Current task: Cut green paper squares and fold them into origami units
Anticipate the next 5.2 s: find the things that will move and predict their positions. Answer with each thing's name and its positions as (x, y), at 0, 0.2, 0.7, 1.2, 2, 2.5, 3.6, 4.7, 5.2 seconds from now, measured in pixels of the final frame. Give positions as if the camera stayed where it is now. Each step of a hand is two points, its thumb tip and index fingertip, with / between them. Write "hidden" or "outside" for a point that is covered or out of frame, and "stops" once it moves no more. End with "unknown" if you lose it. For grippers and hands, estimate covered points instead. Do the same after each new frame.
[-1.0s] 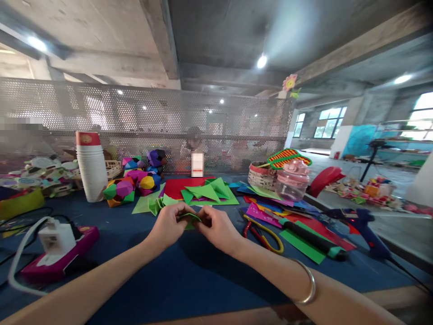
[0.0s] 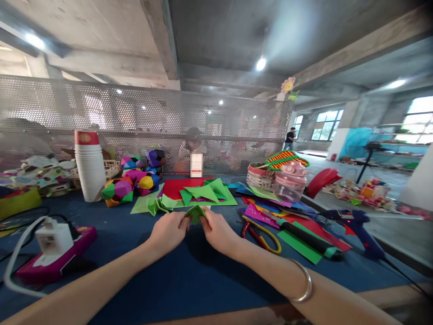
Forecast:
green folded origami unit: (196, 213) (197, 211) (193, 208) (187, 202) (164, 201) (165, 205) stops
green folded paper square: (206, 192) (206, 192) (206, 192) (206, 192) (206, 192) (205, 191) (198, 211) (205, 259) (205, 262)
left hand: (191, 222)/(186, 222) (192, 222)/(187, 223) (191, 219)/(185, 225) (203, 226)/(190, 244) (200, 226)/(194, 240) (199, 225)/(190, 240) (179, 224)/(186, 225) (197, 259)/(205, 262) unknown
right hand: (201, 216)/(194, 216) (202, 215)/(195, 218) (202, 214)/(196, 207) (191, 202)/(193, 201) (169, 203)/(172, 199) (203, 189)/(206, 184) (203, 250)/(197, 218) (212, 258)/(216, 267) (209, 250)/(215, 261)

